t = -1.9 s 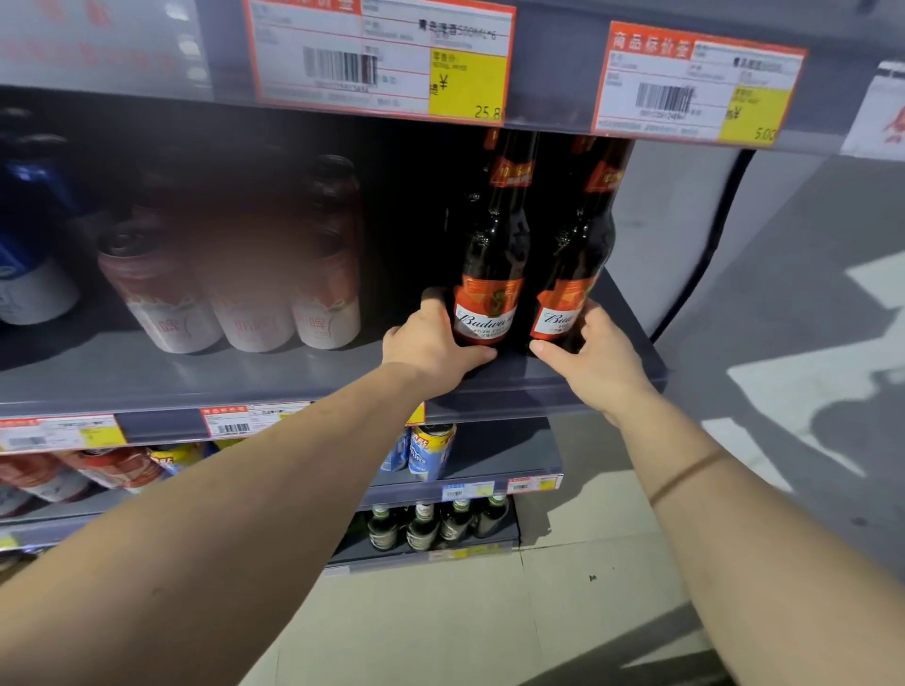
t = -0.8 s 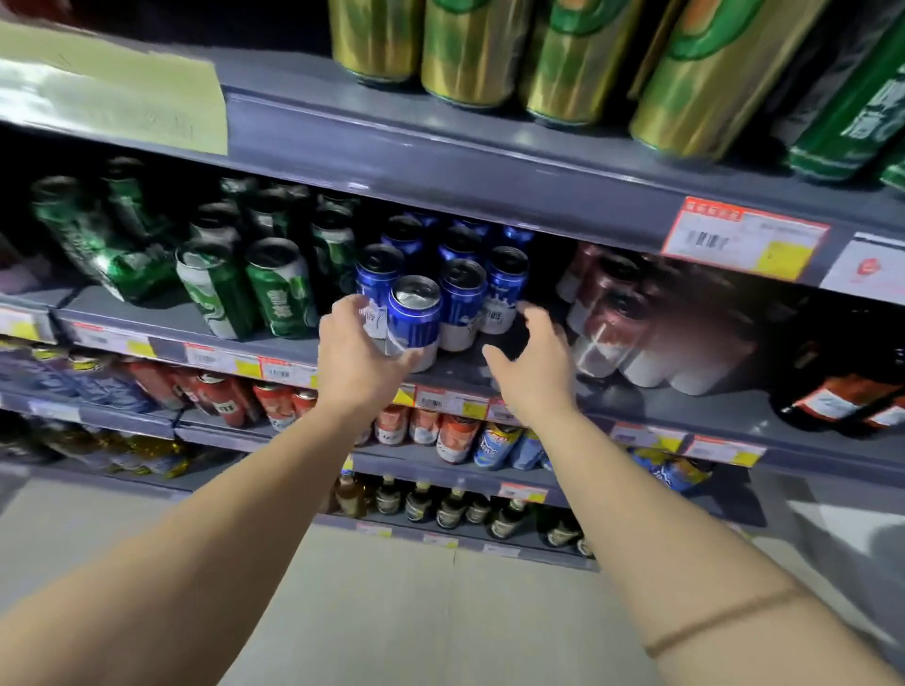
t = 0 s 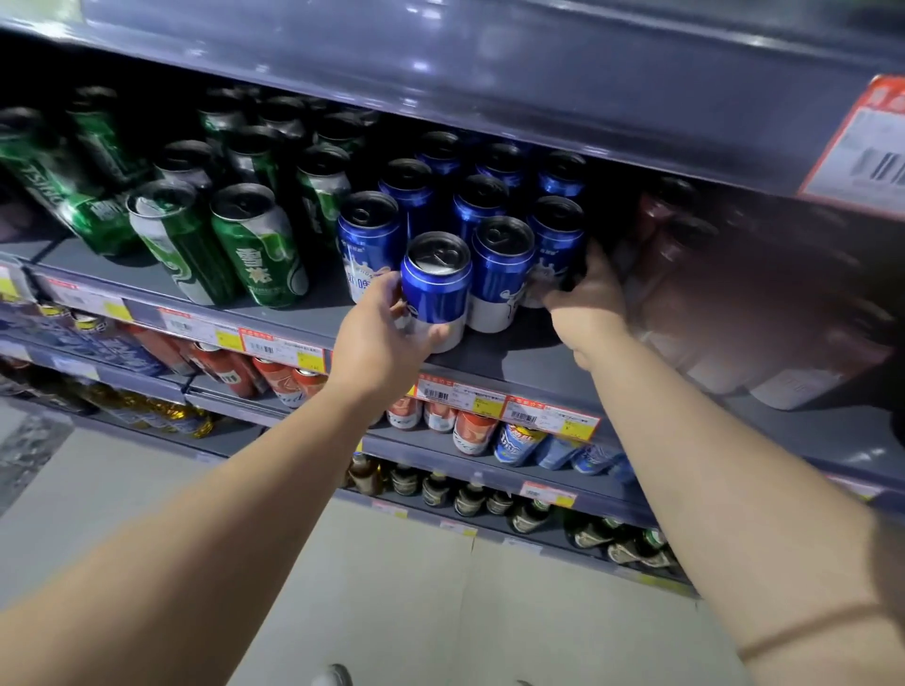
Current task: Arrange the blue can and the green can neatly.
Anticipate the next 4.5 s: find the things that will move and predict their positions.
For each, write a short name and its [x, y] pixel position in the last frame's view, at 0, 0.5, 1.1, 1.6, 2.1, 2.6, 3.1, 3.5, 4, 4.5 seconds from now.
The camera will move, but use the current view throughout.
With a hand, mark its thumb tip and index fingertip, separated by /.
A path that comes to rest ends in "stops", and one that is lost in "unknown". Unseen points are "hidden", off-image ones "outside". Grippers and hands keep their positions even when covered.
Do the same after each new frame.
blue and white can: [436, 290] [449, 298] [420, 291] [470, 282] [467, 275] [482, 281] [470, 276] stops
blue and white can: [499, 273] [503, 265] [509, 282] [540, 292] stops
blue and white can: [371, 243] [371, 243] [371, 243] [371, 243] [371, 243] [371, 243] [373, 240] [415, 260] stops
left hand: [446, 322]/[424, 285] [451, 338]/[435, 287] [425, 326]/[395, 276] [470, 320]/[441, 286] [488, 327]/[438, 301] [469, 327]/[438, 305] [392, 287]/[353, 254] [425, 320]/[400, 257] [415, 316]/[400, 221] [415, 314]/[402, 263]
right hand: [532, 282]/[566, 238] [489, 323]/[521, 291] [497, 295]/[532, 246] [514, 334]/[571, 291] [509, 330]/[553, 321] [492, 328]/[544, 326] [510, 336]/[550, 337] [506, 335]/[549, 333] [487, 336]/[544, 319] [485, 327]/[546, 334]

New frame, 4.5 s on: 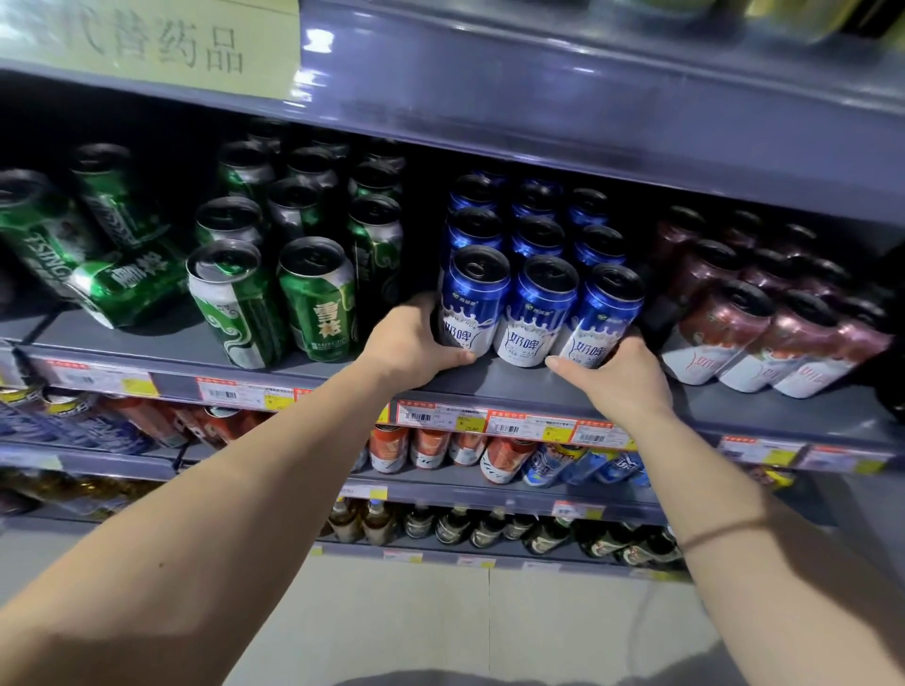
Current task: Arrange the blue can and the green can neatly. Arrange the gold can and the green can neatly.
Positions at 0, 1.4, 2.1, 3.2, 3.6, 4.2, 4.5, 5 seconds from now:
green Snow beer can: [238, 304] [270, 295] [273, 281] [220, 269] stops
green Snow beer can: [318, 298] [370, 291] [378, 294] [377, 289] [371, 286] stops
green Snow beer can: [231, 222] [231, 222] [231, 222] [192, 248] [188, 245] [156, 224] [76, 184] [76, 184]
green Snow beer can: [130, 284] [130, 284] [130, 284] [130, 284] [130, 284] [130, 284] [140, 270] [155, 268]
left hand: [474, 352]/[447, 302] [302, 337]/[272, 297] [326, 331]/[275, 298] [282, 308]/[235, 291] [269, 300]/[227, 259] [241, 284]/[209, 256] [147, 296]/[72, 263] [178, 272]/[116, 234]
right hand: [546, 356]/[597, 356] [339, 330]/[394, 325] [347, 335]/[402, 326] [346, 325]/[399, 319] [338, 331]/[381, 315] [341, 340]/[391, 322] [341, 335]/[391, 324] [340, 333]/[387, 327]

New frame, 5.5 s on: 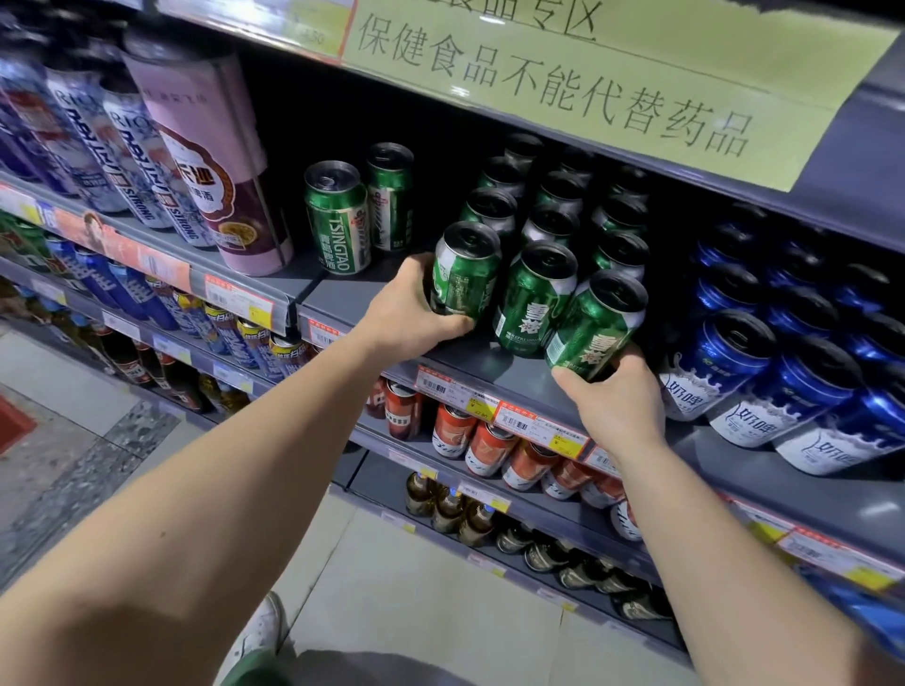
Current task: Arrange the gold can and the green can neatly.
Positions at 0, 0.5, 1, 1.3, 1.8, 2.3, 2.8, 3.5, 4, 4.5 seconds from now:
left hand: [480, 324]/[438, 267] [480, 330]/[434, 270] [478, 321]/[432, 264] [479, 317]/[432, 270] [477, 315]/[434, 269] [478, 325]/[437, 267] [496, 319]/[437, 233] unknown
right hand: [556, 363]/[599, 360] [556, 363]/[599, 362] [557, 363]/[599, 368] [544, 355]/[589, 360] [538, 361]/[596, 322] [537, 356]/[593, 330] [572, 385]/[645, 350] unknown

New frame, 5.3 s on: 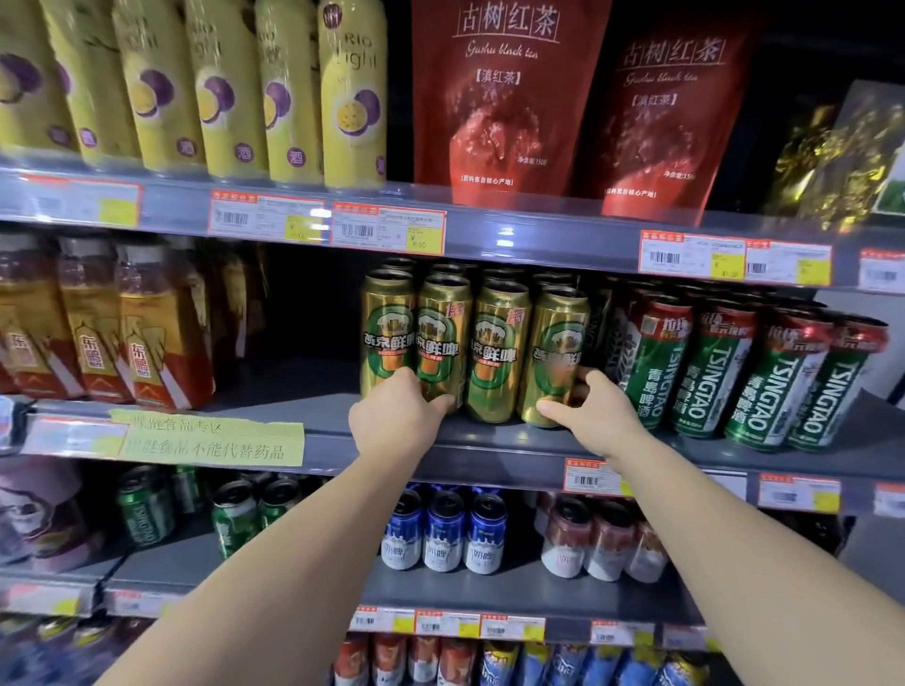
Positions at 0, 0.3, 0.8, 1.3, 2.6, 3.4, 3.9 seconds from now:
tall green Tsingtao can with red top: [837, 382] [837, 382] [837, 382] [837, 382] [833, 404] [826, 385] [809, 381]
left hand: [452, 389]/[415, 397] [460, 388]/[426, 398] [570, 406]/[555, 390] [658, 417]/[612, 394] [667, 418]/[621, 401] [665, 417]/[617, 405] [665, 417]/[613, 405]
right hand: [535, 401]/[567, 381] [534, 402]/[568, 377] [645, 412]/[643, 407] [730, 418]/[741, 397] [788, 336]/[800, 313] [833, 363]/[864, 322] [799, 425]/[828, 394]

